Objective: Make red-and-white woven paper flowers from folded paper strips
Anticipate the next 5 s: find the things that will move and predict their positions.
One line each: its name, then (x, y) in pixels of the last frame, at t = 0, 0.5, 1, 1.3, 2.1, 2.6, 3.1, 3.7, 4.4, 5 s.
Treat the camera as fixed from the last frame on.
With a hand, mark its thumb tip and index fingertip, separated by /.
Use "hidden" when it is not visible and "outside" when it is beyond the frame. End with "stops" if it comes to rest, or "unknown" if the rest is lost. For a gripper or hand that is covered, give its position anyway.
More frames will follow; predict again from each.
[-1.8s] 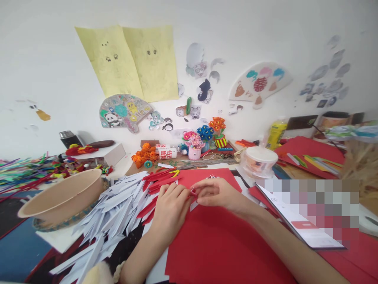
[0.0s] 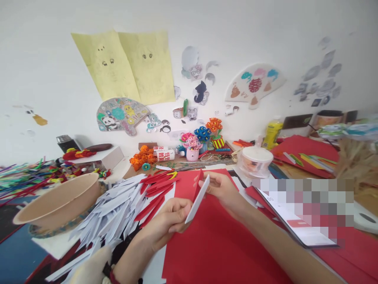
red-and-white folded paper strip stack: (198, 183) (199, 181) (201, 189) (199, 193) (191, 198) (193, 192) (182, 190) (184, 194) stops
folded white paper strip: (198, 199) (196, 192) (194, 192) (195, 194) hidden hidden hidden hidden hidden hidden
red-and-white folded paper strip stack: hidden hidden hidden hidden hidden hidden hidden hidden (171, 174) (195, 185)
left hand: (195, 208)/(184, 221) (195, 208)/(191, 214) (194, 201)/(200, 210) (198, 203)/(205, 210) (187, 199)/(192, 182) (188, 194)/(193, 191) (178, 196)/(180, 201) (172, 189)/(172, 191) (162, 182)/(163, 187) (184, 192)/(185, 203)
right hand: (200, 185)/(196, 184) (201, 186)/(197, 182) (199, 186)/(200, 181) (196, 193)/(195, 186) (187, 202)/(193, 206) (187, 200)/(188, 201) (195, 197)/(190, 192) (204, 183)/(201, 185) (200, 185)/(197, 187) (193, 187)/(195, 191)

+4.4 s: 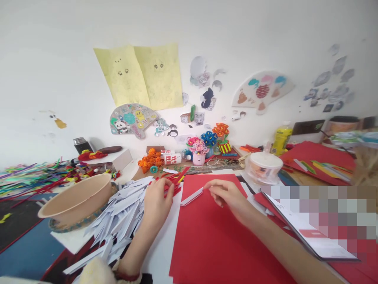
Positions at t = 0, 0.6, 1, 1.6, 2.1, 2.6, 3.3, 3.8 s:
red-and-white folded paper strip stack: (180, 177) (204, 188) (216, 179) (217, 176) (210, 184) (213, 180) (209, 185) (209, 185)
left hand: (171, 184)/(172, 189) (194, 194)/(194, 205) (172, 194)/(172, 196) (166, 194)/(169, 197) (169, 185)/(169, 188) (150, 183)/(155, 179) (138, 187)/(139, 190) unknown
right hand: (209, 188)/(205, 190) (203, 189)/(204, 194) (212, 179)/(220, 189) (214, 177)/(217, 184) (208, 186)/(210, 177) (210, 180)/(210, 180) (206, 186)/(206, 185) (205, 188)/(203, 186)

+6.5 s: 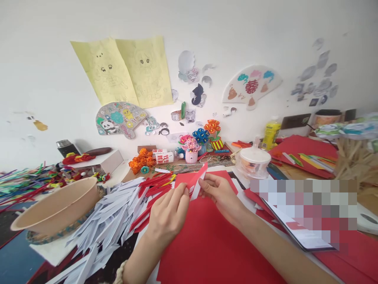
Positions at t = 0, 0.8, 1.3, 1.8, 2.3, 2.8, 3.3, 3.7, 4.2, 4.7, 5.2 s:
red-and-white folded paper strip stack: (198, 185) (199, 179) (187, 191) (191, 192) (191, 194) (197, 194) (196, 194) (190, 196) (188, 197) (187, 195) (192, 203)
folded red paper strip: (197, 177) (198, 179) (193, 189) hidden hidden hidden hidden hidden hidden hidden hidden
folded white paper strip: hidden hidden hidden (141, 183) (164, 185) (189, 198) (190, 195) hidden hidden hidden hidden
left hand: (184, 195)/(188, 197) (193, 200)/(198, 197) (139, 189)/(139, 195) (139, 184)/(139, 192) (167, 177)/(168, 186) (192, 190)/(189, 201) (190, 189)/(189, 198) (190, 193)/(190, 191) (191, 199)/(194, 188) (188, 198)/(190, 199) (193, 205)/(191, 203)
right hand: (199, 181)/(199, 186) (200, 181)/(198, 184) (193, 188)/(194, 191) (191, 192)/(193, 195) (190, 193)/(192, 196) (193, 195)/(187, 195) (189, 196)/(190, 194) (186, 198)/(198, 206) (189, 205)/(195, 212) (201, 194)/(196, 191) (212, 181)/(208, 181)

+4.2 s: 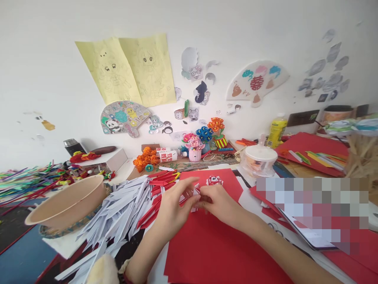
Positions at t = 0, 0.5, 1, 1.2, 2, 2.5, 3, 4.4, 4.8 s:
red-and-white folded paper strip stack: (196, 193) (194, 192) (198, 200) (190, 205) stops
red-and-white folded paper strip stack: hidden hidden hidden hidden (156, 167) (174, 176) (198, 189) (197, 186) (197, 190)
folded white paper strip: hidden hidden hidden hidden (165, 200) (164, 196) (163, 193) (198, 184) (197, 190)
left hand: (196, 196)/(199, 186) (193, 195)/(195, 196) (198, 202)/(196, 200) (174, 184)/(175, 186) (156, 175)/(156, 176) (194, 192)/(195, 183) (159, 192)/(157, 202) (193, 190)/(200, 186) (159, 185)/(164, 186)
right hand: (194, 203)/(200, 209) (206, 191)/(201, 189) (217, 178)/(213, 179) (218, 178)/(214, 179) (207, 184)/(203, 184) (197, 183)/(196, 192) (198, 182)/(194, 191) (195, 191)/(188, 198) (198, 184)/(200, 195)

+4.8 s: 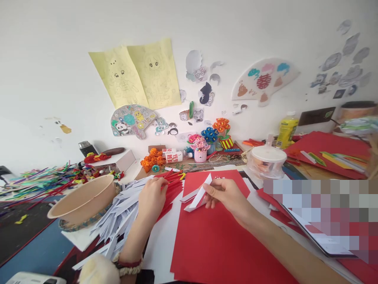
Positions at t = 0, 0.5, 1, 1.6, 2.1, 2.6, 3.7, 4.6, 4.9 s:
red-and-white folded paper strip stack: (202, 190) (201, 194) (200, 193) (208, 181) (207, 181) (208, 181) (205, 191) (204, 195) (199, 202)
folded red paper strip: hidden hidden (188, 172) (205, 177) (203, 176) (206, 180) hidden hidden hidden
folded white paper strip: hidden hidden hidden hidden hidden hidden hidden (141, 177) (179, 191)
left hand: (165, 185)/(169, 186) (162, 191)/(165, 194) (176, 183)/(176, 187) (191, 193)/(198, 195) (190, 193)/(197, 193) (194, 196)/(200, 197) (137, 190)/(140, 192) (141, 176)/(140, 182) (180, 171)/(185, 174)
right hand: (203, 184)/(205, 195) (201, 186)/(205, 198) (200, 186)/(204, 198) (210, 175)/(209, 189) (209, 176)/(209, 187) (211, 175)/(207, 187) (202, 185)/(209, 194) (201, 188)/(205, 197) (196, 194)/(203, 204)

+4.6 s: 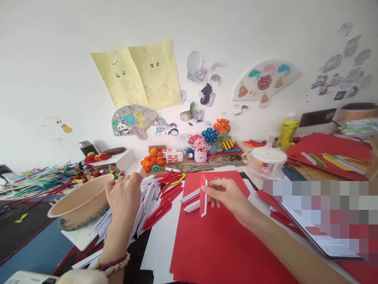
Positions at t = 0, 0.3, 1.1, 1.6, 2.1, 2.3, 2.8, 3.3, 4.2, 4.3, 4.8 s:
red-and-white folded paper strip stack: (204, 196) (199, 202) (201, 193) (202, 202) (199, 205) (200, 200) (205, 193) (204, 204) (200, 205) stops
folded white paper strip: (141, 177) (179, 192) (199, 193) hidden hidden hidden hidden hidden hidden hidden hidden
left hand: (141, 177)/(141, 182) (180, 172)/(185, 175) (202, 184)/(211, 182) (193, 194)/(204, 185) (196, 202)/(205, 190) (197, 201)/(200, 197) (198, 201)/(201, 206) (193, 207)/(196, 210) stops
right hand: (201, 188)/(205, 198) (196, 194)/(203, 204) (199, 190)/(200, 195) (196, 205)/(203, 208) (194, 214)/(200, 215) (195, 206)/(202, 210) (199, 198)/(200, 196) (206, 203)/(201, 209) (200, 204)/(198, 210) (201, 204)/(198, 209) (202, 205)/(202, 210)

